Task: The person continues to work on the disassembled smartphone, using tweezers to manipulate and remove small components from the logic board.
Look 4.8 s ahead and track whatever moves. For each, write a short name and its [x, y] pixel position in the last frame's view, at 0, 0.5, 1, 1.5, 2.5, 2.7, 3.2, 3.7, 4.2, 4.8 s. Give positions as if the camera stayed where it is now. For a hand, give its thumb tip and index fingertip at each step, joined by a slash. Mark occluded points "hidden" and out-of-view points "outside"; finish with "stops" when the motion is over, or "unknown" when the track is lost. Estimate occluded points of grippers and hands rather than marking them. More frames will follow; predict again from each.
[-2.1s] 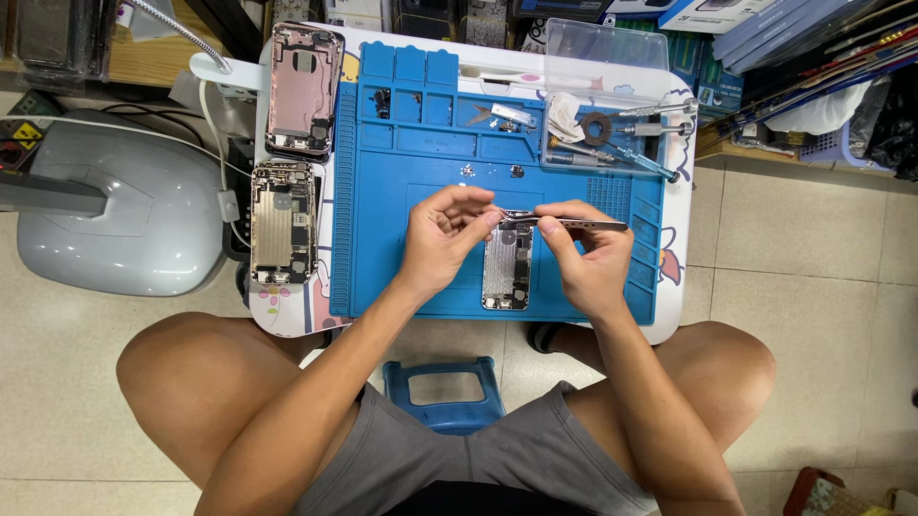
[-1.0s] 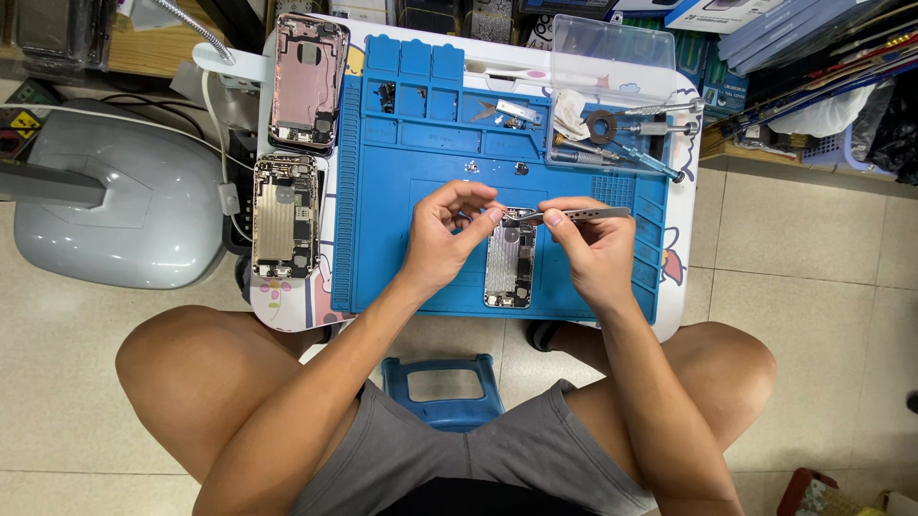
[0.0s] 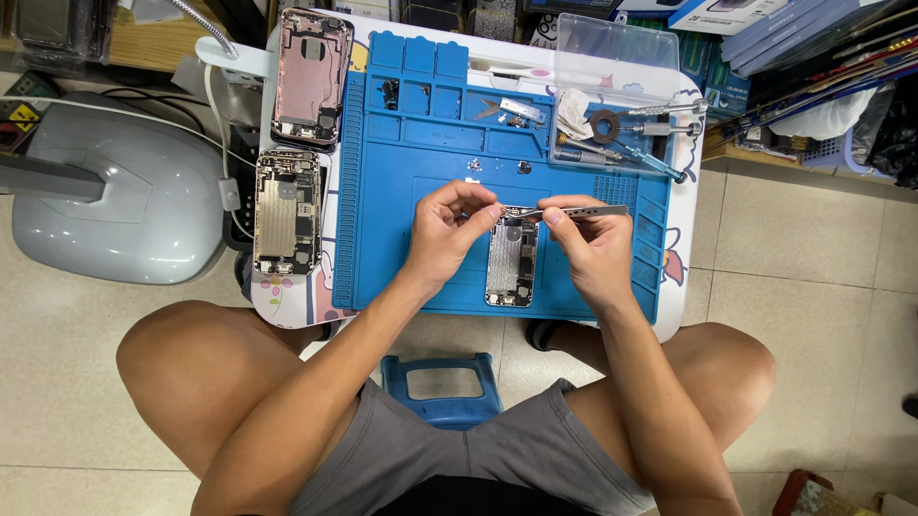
curved metal tweezers: [571, 212] [559, 181] [540, 172] [535, 169] [539, 170] [531, 174] stops
left hand: [501, 208]/[496, 195] [511, 246]/[510, 237] [507, 267]/[504, 252] stops
right hand: [546, 209]/[540, 204] [543, 176]/[539, 170] [520, 169]/[520, 160] [517, 166]/[517, 158] [523, 166]/[523, 159] [518, 168]/[516, 161] [515, 173]/[511, 165] [506, 169]/[504, 164] stops

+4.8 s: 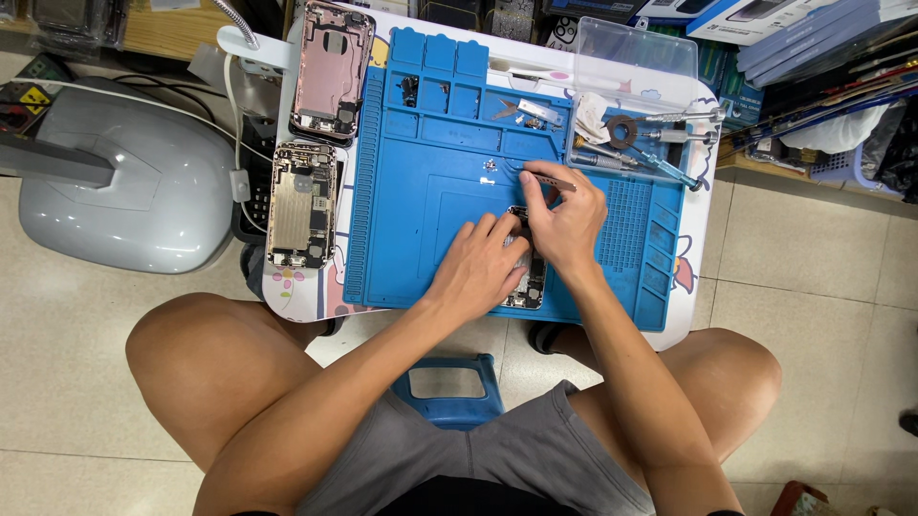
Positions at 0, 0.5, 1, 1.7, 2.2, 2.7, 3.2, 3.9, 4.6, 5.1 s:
curved metal tweezers: [542, 178] [581, 213] [570, 216] [565, 214] [543, 187] [535, 182] [537, 181] [594, 208] [582, 218] [580, 219]
right hand: [526, 170]/[525, 165] [561, 204]/[560, 202] [554, 209]/[550, 206] [555, 208]/[549, 205] [527, 182]/[525, 178] [524, 174]/[520, 168] [526, 176]/[523, 169] [577, 200]/[575, 194] [568, 209]/[567, 205] [569, 210]/[566, 206]

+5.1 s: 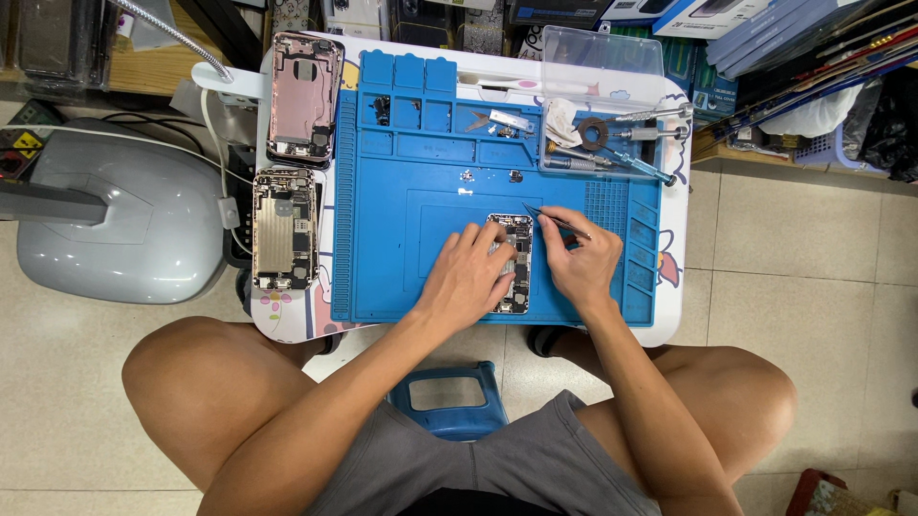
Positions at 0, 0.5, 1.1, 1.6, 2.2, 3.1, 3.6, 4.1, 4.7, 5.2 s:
curved metal tweezers: [556, 222] [526, 194] [517, 187] [511, 189] [511, 189] [509, 194] [512, 191] [515, 185] [515, 187] [527, 192]
right hand: [545, 214]/[542, 210] [512, 189]/[509, 185] [504, 180]/[502, 175] [501, 184]/[497, 177] [502, 183]/[498, 178] [499, 187]/[495, 182] [500, 185]/[497, 181] [503, 181]/[501, 175] stops

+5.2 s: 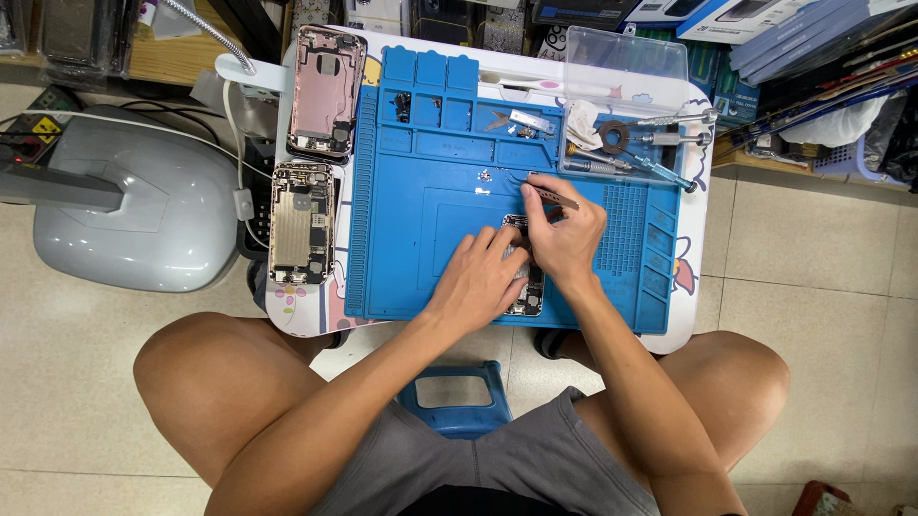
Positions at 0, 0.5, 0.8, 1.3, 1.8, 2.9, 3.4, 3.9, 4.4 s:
curved metal tweezers: [546, 193] [611, 242] [617, 264] [620, 263] [619, 256] [608, 269] [597, 280] [604, 265] [624, 243]
left hand: [521, 280]/[518, 263] [523, 279]/[526, 256] [525, 282]/[528, 258] [525, 285]/[529, 259] [551, 308]/[530, 259] [542, 313]/[549, 250] stops
right hand: [528, 185]/[528, 179] [588, 232]/[585, 214] [602, 265]/[591, 249] [600, 255]/[593, 230] [594, 249]/[595, 223] [571, 258]/[569, 258] [561, 275]/[557, 277] [574, 255]/[572, 257] [599, 230]/[605, 225]

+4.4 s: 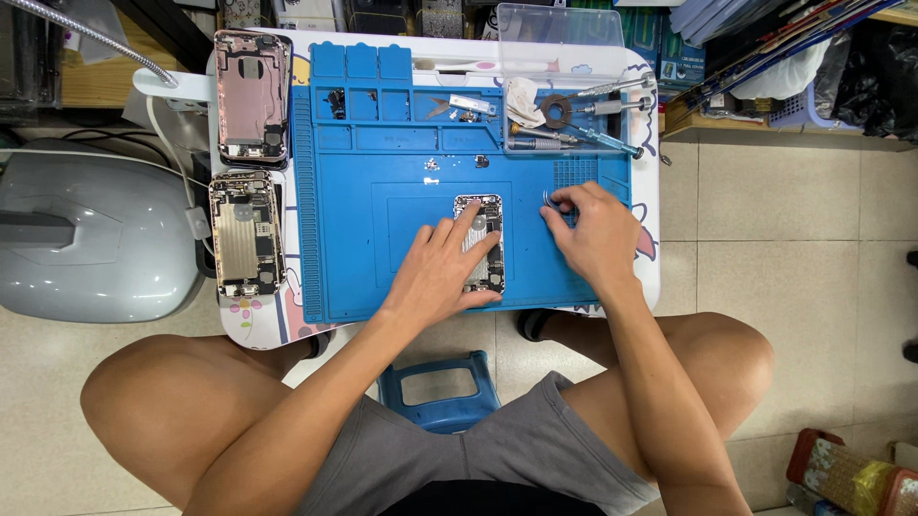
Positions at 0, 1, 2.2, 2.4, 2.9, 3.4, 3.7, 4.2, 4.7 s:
blue precision screwdriver: [607, 139] [611, 144] [554, 222] [552, 226] [538, 233] [534, 235] [531, 243] stops
right hand: [550, 208]/[555, 201] [622, 153]/[625, 144] [536, 228]/[545, 219] [531, 231]/[538, 224] [520, 240]/[531, 234] [517, 241]/[527, 234] [508, 243]/[522, 240] [517, 230]/[524, 236] [514, 235]/[513, 231]

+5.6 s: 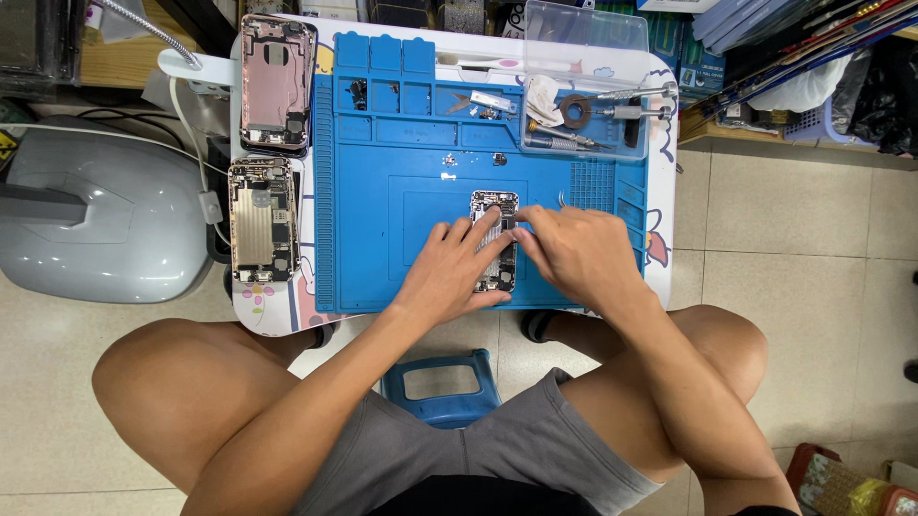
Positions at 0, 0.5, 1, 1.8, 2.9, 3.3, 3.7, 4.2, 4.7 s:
right hand: [524, 227]/[524, 220] [529, 234]/[525, 221] [525, 235]/[525, 226] [528, 235]/[524, 224] [527, 248]/[534, 233] [529, 245]/[532, 226] [535, 247]/[532, 228] [536, 250]/[529, 222] [541, 252]/[532, 227]

